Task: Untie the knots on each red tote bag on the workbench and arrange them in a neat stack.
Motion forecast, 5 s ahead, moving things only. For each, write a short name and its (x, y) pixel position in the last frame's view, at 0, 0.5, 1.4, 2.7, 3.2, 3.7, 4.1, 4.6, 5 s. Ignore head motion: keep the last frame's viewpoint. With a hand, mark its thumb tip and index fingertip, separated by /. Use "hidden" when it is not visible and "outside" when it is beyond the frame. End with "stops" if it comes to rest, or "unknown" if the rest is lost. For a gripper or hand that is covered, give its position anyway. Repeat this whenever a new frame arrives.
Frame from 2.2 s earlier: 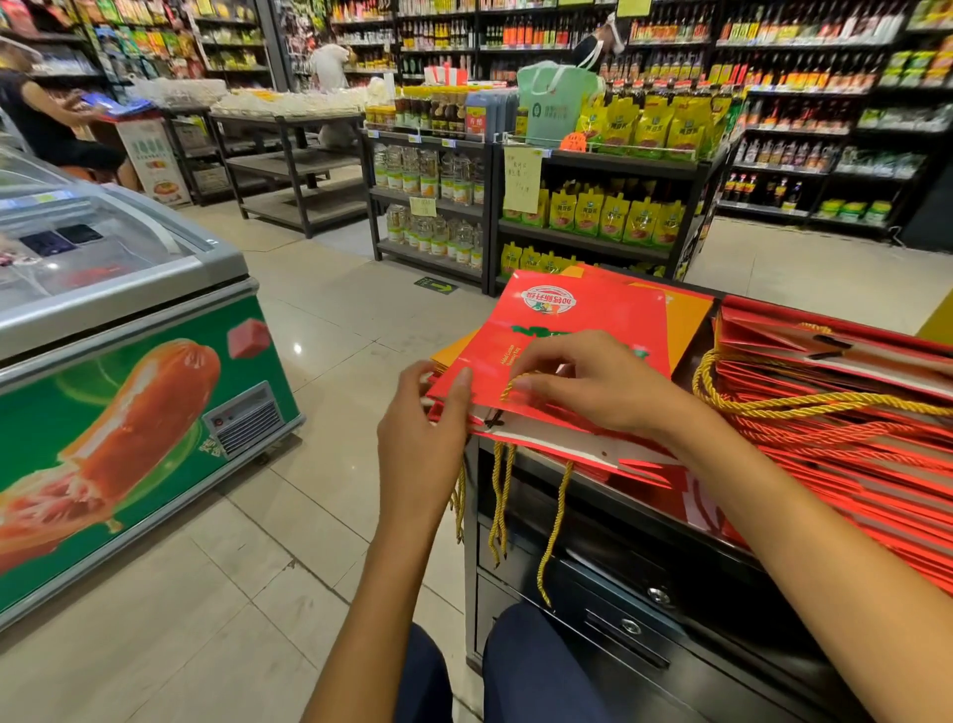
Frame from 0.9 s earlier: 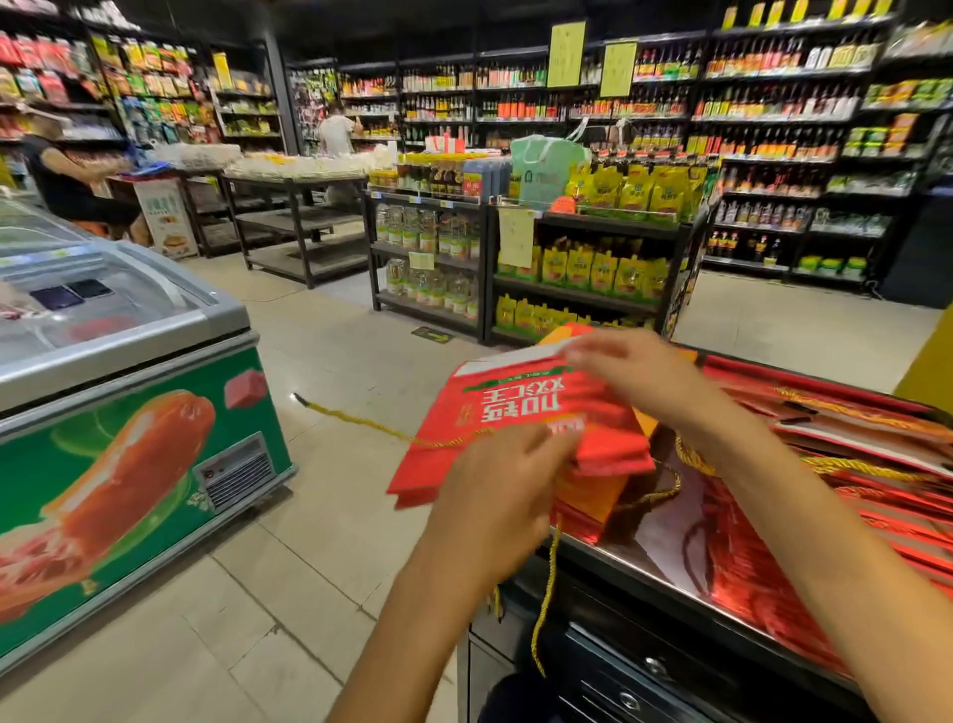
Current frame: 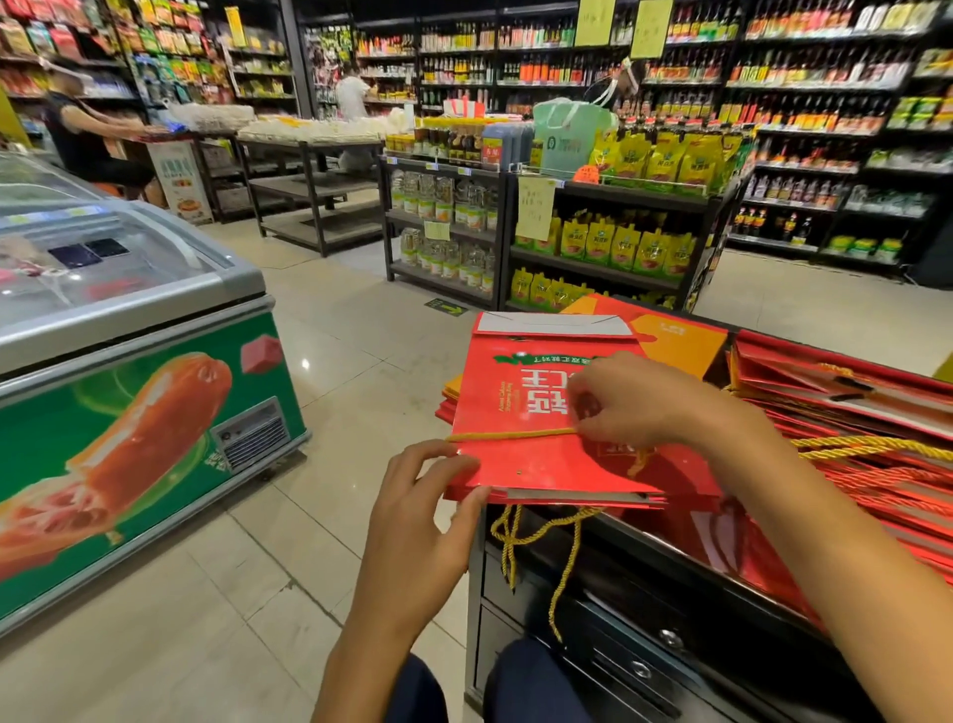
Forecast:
left hand: (484, 489)/(479, 465) (486, 489)/(479, 463) (491, 479)/(480, 454) (480, 438)/(470, 416) (498, 439)/(487, 422) (488, 448)/(489, 441) (488, 460)/(491, 453) (466, 409)/(443, 405) (489, 451)/(480, 425)
right hand: (584, 419)/(586, 423) (499, 392)/(518, 369) (535, 444)/(525, 449) (534, 429)/(506, 394) (528, 431)/(500, 416) (526, 427)/(497, 411) (539, 430)/(500, 407) (528, 453)/(516, 445) (535, 417)/(533, 414)

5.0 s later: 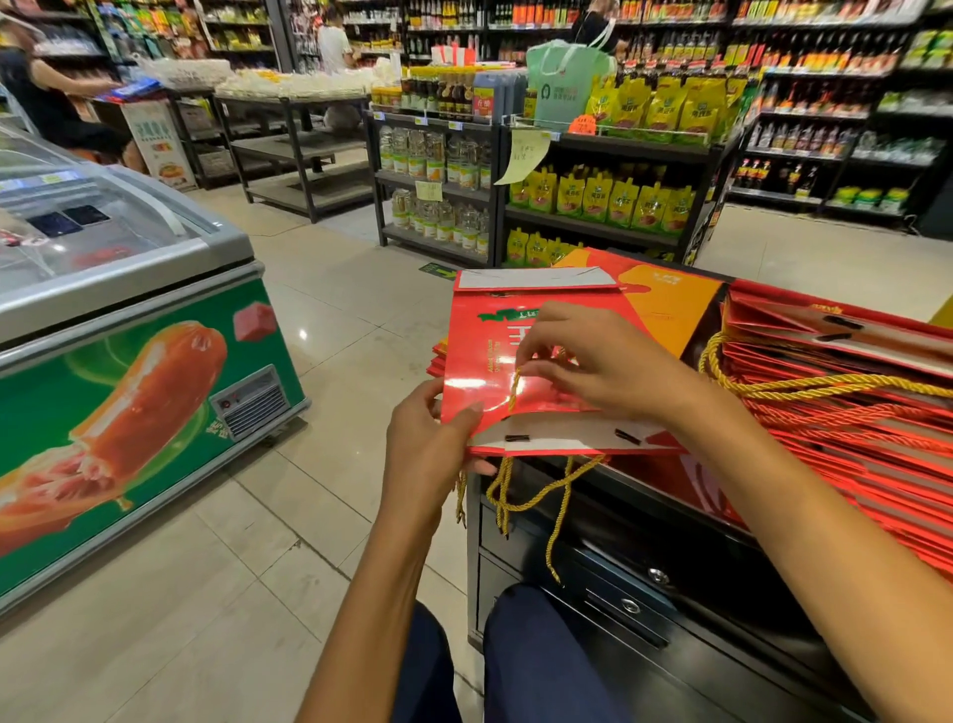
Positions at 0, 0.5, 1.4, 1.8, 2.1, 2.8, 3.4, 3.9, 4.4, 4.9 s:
red gift bag with white lettering and green banner: (548, 352) (537, 362) (857, 172) (869, 312) (884, 337) (885, 297) (870, 312) stops
orange gift bag with portrait: (667, 304) (667, 304) (667, 304) (667, 304) (667, 304) (667, 304) (609, 320) (585, 340) (568, 354) (561, 351)
left hand: (478, 403)/(470, 378) (452, 337)/(449, 365) (709, 145)/(687, 181) (773, 237)/(745, 277) (825, 341)/(801, 383) (765, 254)/(757, 280) (504, 384)/(513, 361) (490, 421)/(491, 402) (485, 444)/(488, 421) (479, 437)/(481, 414)
right hand: (523, 368)/(521, 365) (597, 337)/(618, 340) (905, 138)/(946, 185) (914, 311)/outside (837, 345)/(850, 366) (870, 275)/(863, 292) (558, 396)/(544, 383) (545, 389)/(530, 374) (606, 340)/(590, 316) (553, 399)/(533, 394)

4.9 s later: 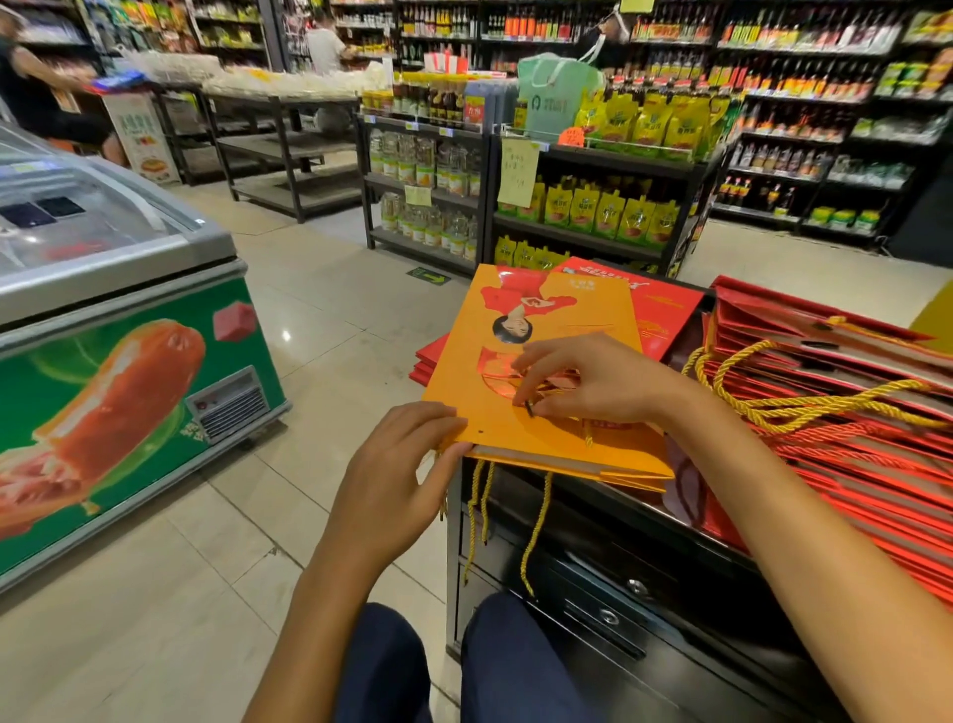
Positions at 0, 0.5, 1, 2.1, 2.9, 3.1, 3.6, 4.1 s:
orange gift bag with portrait: (543, 361) (543, 361) (535, 360) (532, 354) (539, 355) (545, 355) (518, 350) (512, 199)
left hand: (460, 446)/(463, 422) (462, 445)/(460, 418) (460, 429)/(457, 406) (469, 405)/(482, 402) (453, 382)/(436, 388) (468, 414)/(446, 394) (469, 419)/(457, 406) (475, 295)/(502, 235)
right hand: (535, 408)/(516, 402) (498, 406)/(491, 409) (477, 408)/(468, 415) (488, 385)/(474, 361) (508, 403)/(497, 401) (515, 375)/(509, 373) (512, 396)/(519, 373) (606, 243)/(592, 225)

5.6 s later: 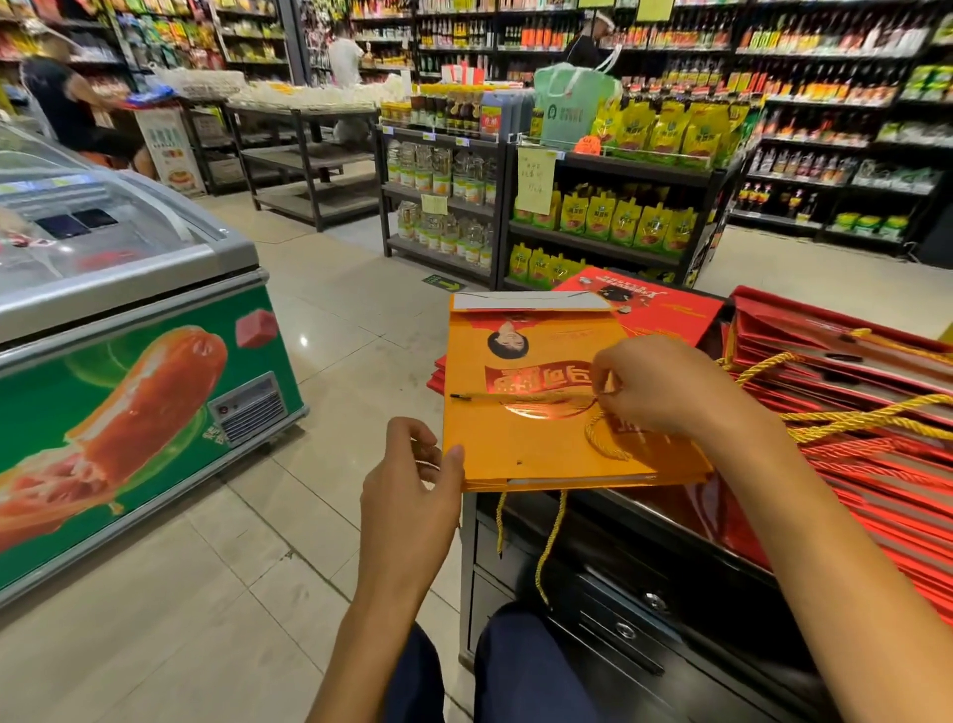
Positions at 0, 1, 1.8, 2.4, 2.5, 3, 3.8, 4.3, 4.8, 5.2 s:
orange gift bag with portrait: (554, 388) (552, 387) (549, 384) (537, 370) (536, 366) (542, 371) (544, 379) (536, 391) (522, 393) (570, 271)
left hand: (453, 443)/(436, 441) (496, 473)/(489, 442) (490, 450)/(485, 426) (490, 442)/(483, 425) (498, 434)/(491, 415) (494, 433)/(504, 422) (462, 407)/(449, 412) (440, 422)/(447, 435) (438, 377)/(422, 372) (460, 249)/(452, 253)
right hand: (602, 392)/(593, 383) (539, 433)/(534, 439) (523, 430)/(516, 441) (521, 418)/(501, 404) (518, 414)/(500, 399) (521, 399)/(500, 377) (518, 407)/(514, 406) (566, 365)/(573, 347) (580, 369)/(611, 372) (639, 241)/(685, 269)

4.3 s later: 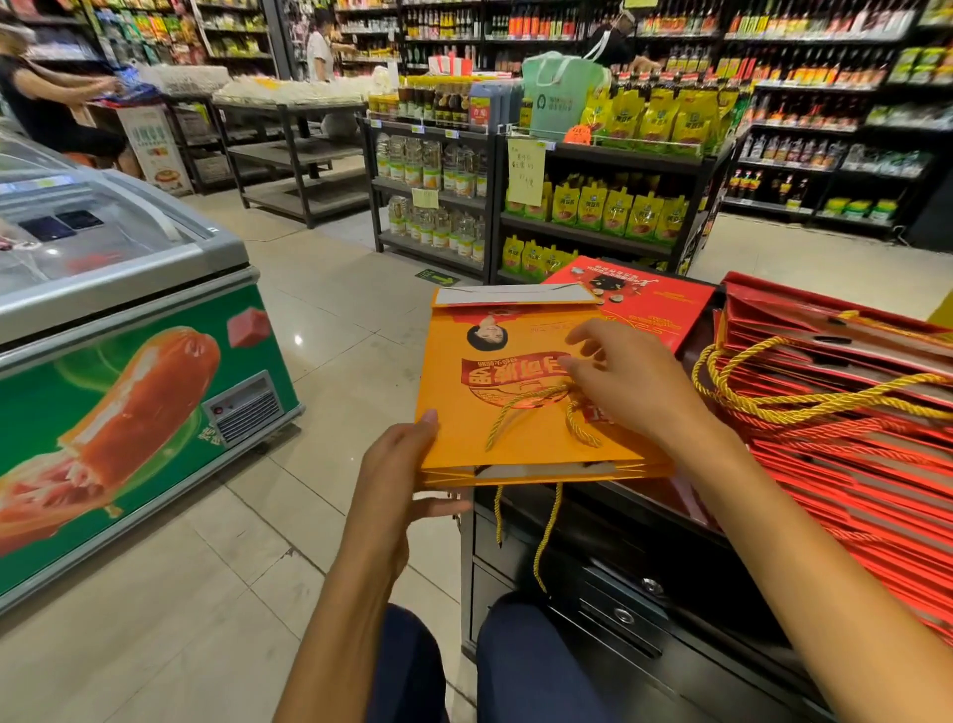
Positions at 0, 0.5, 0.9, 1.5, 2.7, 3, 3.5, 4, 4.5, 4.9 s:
orange gift bag with portrait: (529, 382) (518, 384) (572, 256) (910, 328) (887, 306) (870, 319) stops
red gift bag with gold circle design: (649, 301) (649, 301) (649, 301) (649, 301) (649, 301) (649, 301) (563, 357) (556, 370) (539, 375) (534, 379)
left hand: (434, 415)/(441, 428) (431, 370)/(415, 366) (449, 241)/(441, 245) (779, 282)/(725, 293) (689, 292)/(689, 304) (517, 377)/(530, 371) (485, 407)/(486, 395) (483, 443)/(475, 416) (467, 441)/(455, 413) (461, 447)/(454, 415)
right hand: (558, 355)/(565, 337) (572, 359)/(604, 361) (627, 229)/(674, 256) outside (871, 255)/(866, 284) (612, 347)/(608, 348) (598, 396)/(583, 387) (535, 373)/(522, 356) (511, 322)/(503, 326) (543, 357)/(546, 342)

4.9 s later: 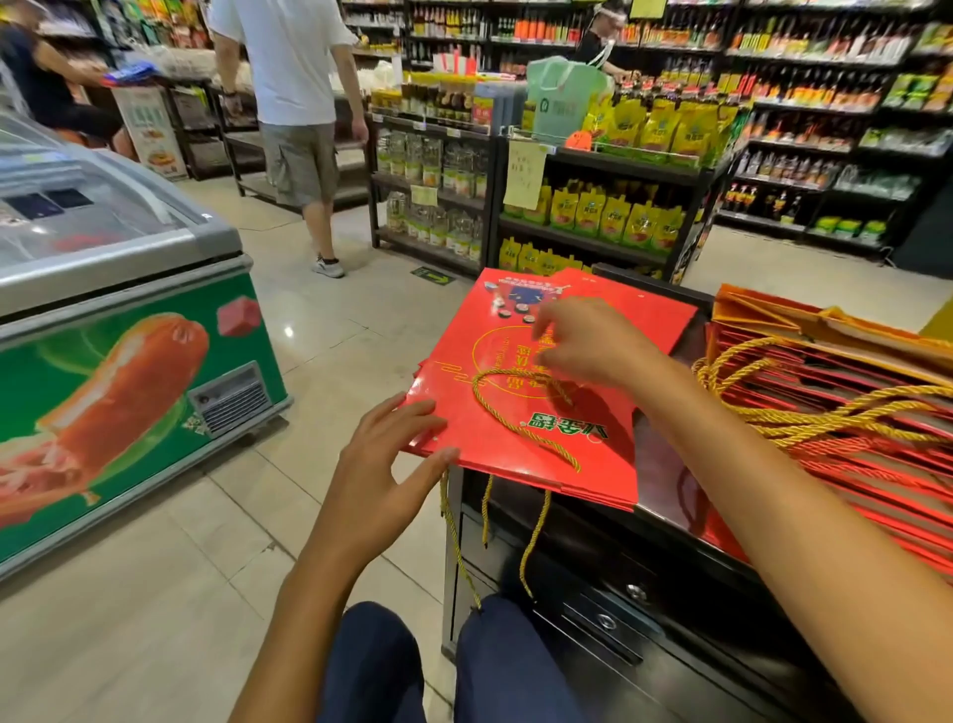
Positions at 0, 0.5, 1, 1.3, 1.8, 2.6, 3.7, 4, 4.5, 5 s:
left hand: (452, 446)/(446, 413) (438, 452)/(432, 415) (443, 454)/(443, 422) (444, 453)/(442, 419) (443, 450)/(441, 418) (440, 443)/(442, 418) (450, 402)/(457, 399) (446, 414)/(448, 405) (416, 399)/(407, 414) (411, 403)/(401, 407)
right hand: (538, 359)/(541, 344) (538, 385)/(538, 385) (479, 417)/(463, 410) (472, 413)/(463, 406) (461, 418)/(459, 408) (463, 429)/(467, 421) (468, 396)/(447, 354) (457, 394)/(443, 369) (458, 382)/(460, 381) (477, 374)/(474, 374)

